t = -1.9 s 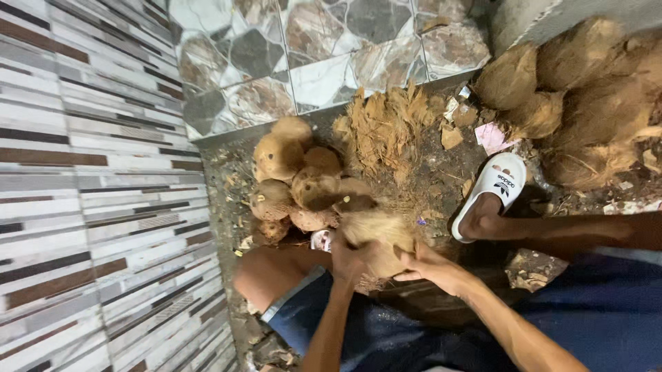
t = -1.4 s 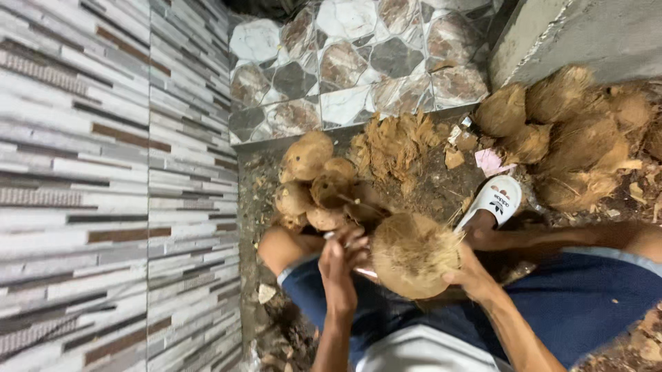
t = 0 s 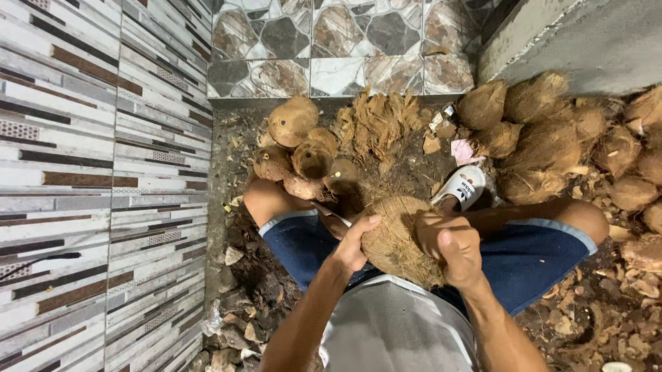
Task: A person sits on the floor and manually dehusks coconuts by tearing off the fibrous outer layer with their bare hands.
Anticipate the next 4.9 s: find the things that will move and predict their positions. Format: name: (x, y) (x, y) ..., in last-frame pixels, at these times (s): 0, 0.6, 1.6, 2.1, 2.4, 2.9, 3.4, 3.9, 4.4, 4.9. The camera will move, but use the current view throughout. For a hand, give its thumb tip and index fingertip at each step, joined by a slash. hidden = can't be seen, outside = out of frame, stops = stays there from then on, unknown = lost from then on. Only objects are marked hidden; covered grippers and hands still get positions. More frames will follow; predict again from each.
brown fibrous coconut: (401, 238) (404, 231) (408, 236) (412, 234) (413, 231) (408, 237) (414, 242) (412, 246) (418, 242) (413, 234)
tuft of coconut husk fiber: hidden hidden hidden hidden hidden hidden (443, 255) (424, 257) (449, 251) (457, 241)
left hand: (378, 224)/(390, 223) (381, 211)/(392, 213) (380, 214)/(397, 216) (382, 213)/(399, 214) (382, 210)/(399, 212) (384, 214)/(403, 218) (387, 211)/(416, 216) (389, 217)/(413, 221) (393, 213)/(422, 213) (381, 201)/(415, 203)
right hand: (447, 234)/(444, 269) (479, 216)/(453, 249) (500, 224)/(452, 250) (505, 207)/(467, 254) (517, 206)/(480, 249) (430, 247)/(446, 275) (505, 210)/(494, 254) (452, 226)/(456, 263) (523, 203)/(505, 255) (540, 217)/(483, 229)

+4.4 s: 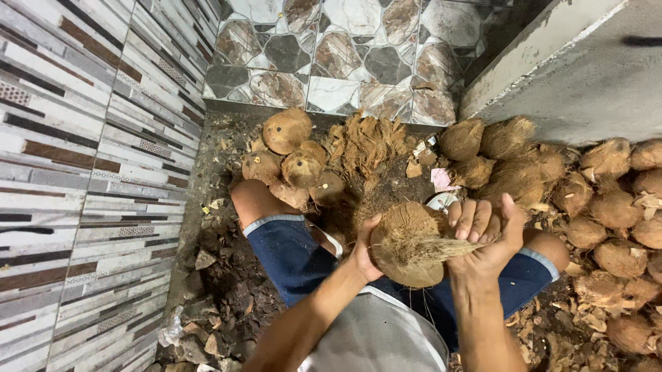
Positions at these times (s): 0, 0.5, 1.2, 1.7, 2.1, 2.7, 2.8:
brown fibrous coconut: (409, 244) (404, 236) (400, 237) (394, 236) (390, 236) (376, 233) (373, 233)
tuft of coconut husk fiber: (440, 249) (449, 239) (460, 222) (434, 213) (474, 172) (495, 175) (490, 174)
left hand: (385, 218)/(411, 222) (373, 207)/(404, 212) (382, 196)/(413, 208) (366, 202)/(396, 210) (354, 210)/(380, 213) (323, 208)/(346, 210) (321, 205)/(344, 208)
right hand: (508, 208)/(490, 254) (522, 219)/(472, 230) (496, 186)/(482, 217) (421, 242)/(423, 196) (479, 193)/(453, 208) (490, 198)/(463, 200) (487, 197)/(458, 201)

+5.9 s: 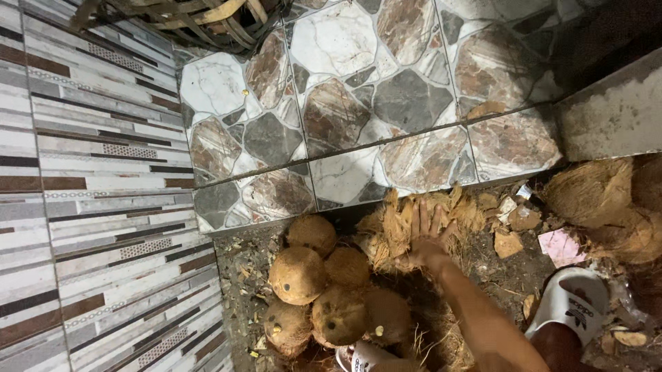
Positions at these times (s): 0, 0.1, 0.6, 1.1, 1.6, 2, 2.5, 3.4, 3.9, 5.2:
tuft of coconut husk fiber: (426, 222) (426, 222) (432, 235) stops
right hand: (395, 264)/(415, 209) (395, 266)/(415, 209) (431, 310)/(458, 271) outside outside outside unknown

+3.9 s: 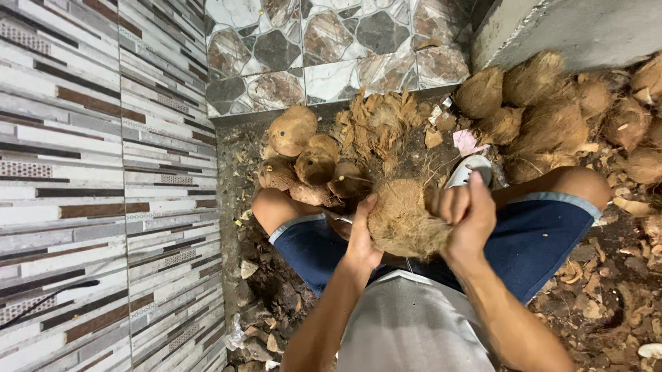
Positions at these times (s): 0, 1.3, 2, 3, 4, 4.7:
left hand: (377, 197)/(394, 202) (375, 196)/(393, 198) (380, 194)/(405, 196) (376, 193)/(401, 195) (374, 192)/(400, 195) (378, 196)/(407, 200)
right hand: (482, 178)/(459, 225) (459, 215)/(434, 244) (494, 196)/(466, 231) (483, 199)/(464, 234) (485, 188)/(469, 216) (499, 170)/(475, 194)

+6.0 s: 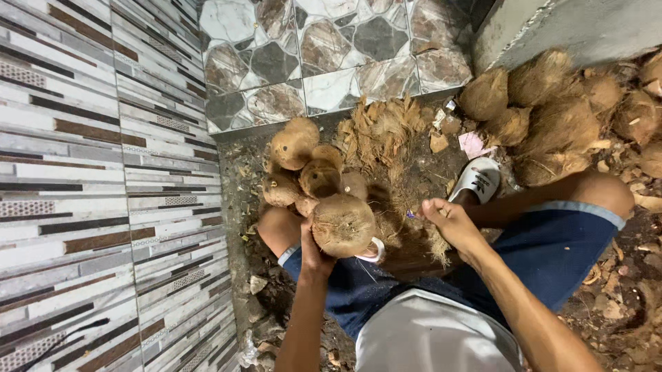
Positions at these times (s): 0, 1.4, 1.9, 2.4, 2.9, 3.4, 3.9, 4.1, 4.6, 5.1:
brown fibrous coconut: (342, 225) hidden hidden hidden (363, 211) (401, 238) (422, 256) stops
strip of coconut husk fiber: (437, 240) (380, 119) (380, 129) (392, 120) stops
clump of coconut husk fiber: hidden hidden hidden hidden hidden hidden (442, 286) (445, 269) (453, 266) (451, 259)
right hand: (425, 203)/(419, 216) (348, 115)/(367, 95) (348, 145)/(368, 112) (367, 126)/(383, 108) (391, 195)/(376, 201) (423, 210)/(410, 227) (445, 214)/(433, 229) (481, 232)/(454, 224) (467, 239)/(462, 271) (468, 240)/(458, 272)

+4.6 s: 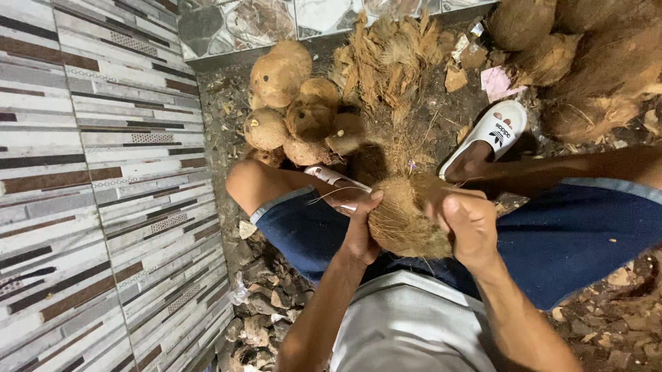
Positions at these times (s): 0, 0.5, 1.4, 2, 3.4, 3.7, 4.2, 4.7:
brown fibrous coconut: (408, 215) (406, 215) (402, 207) (397, 210) (395, 213) (388, 210) (403, 210) (367, 200)
clump of coconut husk fiber: (437, 232) (435, 224) (431, 209) (425, 223) (442, 239) (422, 230) (445, 261) (441, 211)
left hand: (380, 195)/(396, 199) (378, 195)/(396, 198) (366, 185)/(392, 179) (368, 200)/(390, 180) (365, 191)/(390, 188) (359, 191)/(381, 187) (362, 195)/(385, 188) (324, 193)/(356, 181)
right hand: (458, 200)/(447, 239) (459, 201)/(443, 239) (495, 191)/(451, 216) (487, 171)/(471, 226) (525, 211)/(470, 232) (424, 233)/(435, 243) (541, 246)/(512, 271) (490, 149)/(467, 194)

